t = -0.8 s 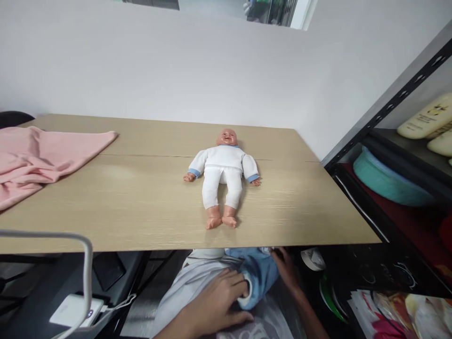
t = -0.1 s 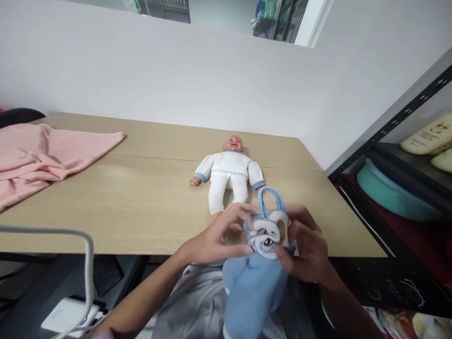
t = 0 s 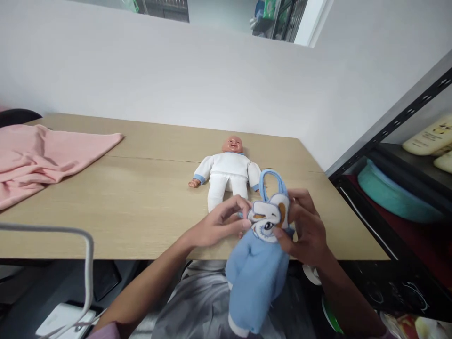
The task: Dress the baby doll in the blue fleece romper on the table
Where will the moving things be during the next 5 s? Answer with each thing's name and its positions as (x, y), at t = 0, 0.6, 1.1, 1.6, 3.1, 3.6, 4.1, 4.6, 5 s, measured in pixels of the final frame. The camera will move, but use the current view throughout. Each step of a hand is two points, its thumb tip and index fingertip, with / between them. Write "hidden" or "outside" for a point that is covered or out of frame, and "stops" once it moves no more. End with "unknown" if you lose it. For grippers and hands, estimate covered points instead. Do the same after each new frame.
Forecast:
blue fleece romper: (258, 256) (247, 178) (215, 179) (223, 174) (228, 168) (228, 159) (238, 200) (220, 226) (220, 228)
left hand: (250, 224)/(245, 219) (249, 153)/(247, 156) (231, 145)/(234, 147) (214, 163)/(212, 160) (211, 156)/(206, 166) (210, 156)/(211, 168) (229, 186)/(229, 195) (213, 229)/(212, 218) (210, 233)/(210, 219)
right hand: (273, 227)/(288, 232) (260, 175)/(275, 140) (231, 181)/(223, 157) (238, 166)/(242, 164) (238, 186)/(223, 183) (235, 169)/(220, 158) (236, 195)/(231, 191) (229, 226)/(223, 215) (227, 233)/(222, 222)

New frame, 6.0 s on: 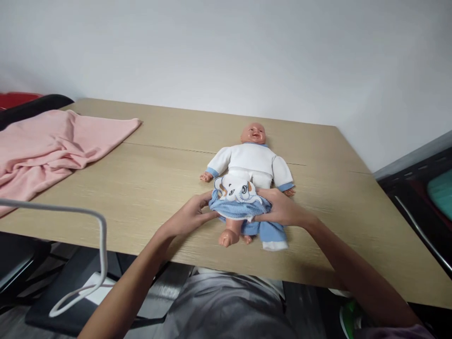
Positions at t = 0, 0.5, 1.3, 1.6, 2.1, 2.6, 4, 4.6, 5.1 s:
blue fleece romper: (242, 206) (249, 208) (252, 215) (256, 216) (260, 214) (262, 218) (260, 212) stops
left hand: (225, 212)/(229, 206) (223, 201)/(225, 199) (256, 191)/(252, 187) (258, 192)/(254, 178) (251, 211)/(253, 205) (260, 207)/(262, 210) (262, 201)/(261, 211) (238, 221)/(264, 212) (252, 203)/(251, 207)
right hand: (248, 221)/(247, 208) (262, 202)/(260, 196) (265, 205)/(262, 193) (273, 194)/(265, 198) (274, 192)/(280, 191) (273, 225)/(262, 209) (272, 213)/(267, 216) (276, 218)/(258, 209) (282, 235)/(258, 217)

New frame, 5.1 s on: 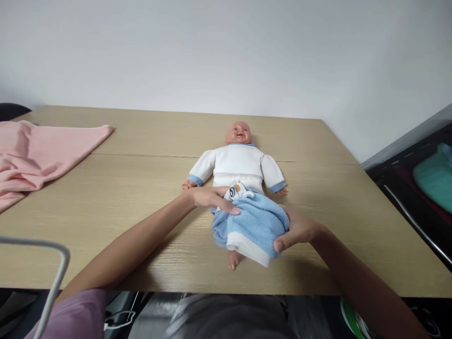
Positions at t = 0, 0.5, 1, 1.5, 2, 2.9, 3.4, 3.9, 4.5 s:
blue fleece romper: (251, 222) (250, 216) (262, 227) (264, 243) (263, 238) (265, 224) (263, 224) (260, 219) (247, 214)
left hand: (239, 215)/(240, 217) (233, 230)/(238, 228) (258, 233)/(259, 229) (249, 242)/(250, 226) (256, 239)/(261, 215) (255, 234)/(262, 210) (252, 241)/(264, 221) (255, 241)/(256, 222) (231, 193)/(224, 193)
right hand: (276, 250)/(249, 227) (270, 243)/(248, 223) (271, 237)/(267, 225) (274, 250)/(275, 250) (279, 241)/(275, 234) (278, 233)/(279, 223) (279, 233)/(280, 220) (277, 229)/(277, 213) (270, 190)/(271, 195)

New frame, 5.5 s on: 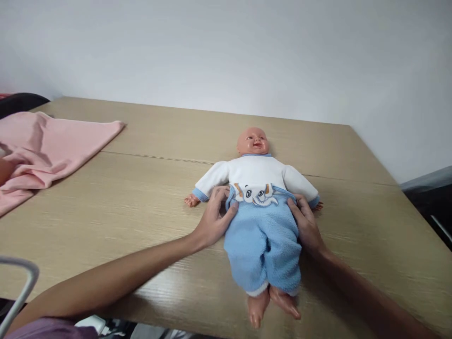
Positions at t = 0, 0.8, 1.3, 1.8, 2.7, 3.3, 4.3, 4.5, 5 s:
blue fleece romper: (262, 234) (256, 231) (251, 229) (252, 228) (257, 230) (260, 230) (262, 227) stops
left hand: (239, 202)/(234, 202) (241, 190)/(234, 191) (235, 188)/(231, 193) (230, 189)/(230, 189) (235, 194)/(236, 195) (236, 187)/(234, 192) (233, 183)/(237, 186) (232, 186)/(231, 192) (232, 200)/(235, 192)
right hand: (289, 199)/(286, 201) (281, 197)/(285, 197) (288, 197)/(284, 202) (291, 198)/(287, 199) (291, 201)/(282, 200) (292, 194)/(284, 187) (297, 191)/(293, 190) (296, 192)/(296, 194) (291, 212)/(285, 203)

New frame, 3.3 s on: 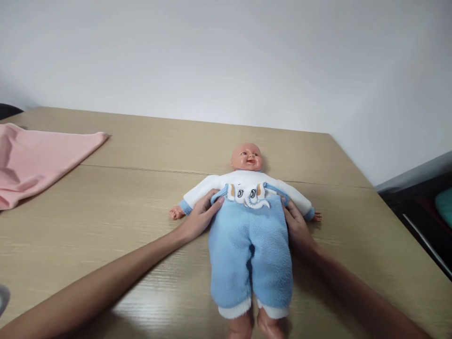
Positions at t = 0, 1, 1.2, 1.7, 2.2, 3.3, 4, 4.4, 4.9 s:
left hand: (225, 198)/(224, 203) (222, 193)/(226, 196) (221, 196)/(220, 202) (222, 211)/(225, 201) (224, 205)/(227, 207) (216, 200)/(217, 196) (224, 204)/(223, 205) (219, 197)/(217, 200) (219, 203)/(216, 204)
right hand: (279, 201)/(273, 195) (283, 198)/(280, 197) (283, 199)/(284, 201) (280, 219)/(274, 211) (280, 205)/(275, 206) (277, 202)/(270, 199) (279, 204)/(272, 201) (279, 202)/(272, 198) (281, 201)/(276, 199)

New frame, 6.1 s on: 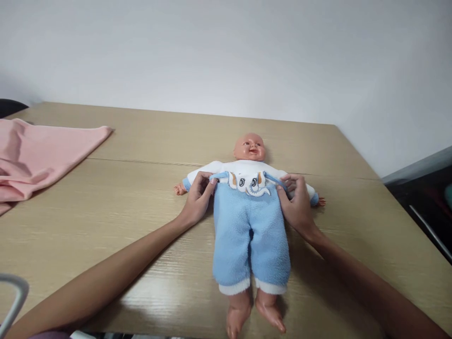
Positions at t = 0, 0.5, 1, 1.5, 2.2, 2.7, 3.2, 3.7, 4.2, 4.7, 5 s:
left hand: (218, 179)/(215, 183) (215, 181)/(214, 180) (216, 192)/(216, 187) (206, 196)/(202, 191) (211, 196)/(207, 191) (207, 173)/(207, 180) (213, 173)/(213, 179) (221, 167)/(218, 173) (232, 163)/(228, 164) (235, 162)/(231, 163) (241, 160)/(236, 159)
right hand: (278, 186)/(282, 180) (208, 172)/(197, 169) (212, 165)/(202, 159) (225, 168)/(214, 167) (229, 194)/(236, 195) (223, 173)/(228, 179) (226, 170)/(231, 179) (235, 166)/(240, 172) (241, 163)/(247, 170) (246, 159)/(254, 168) (245, 162)/(253, 169)

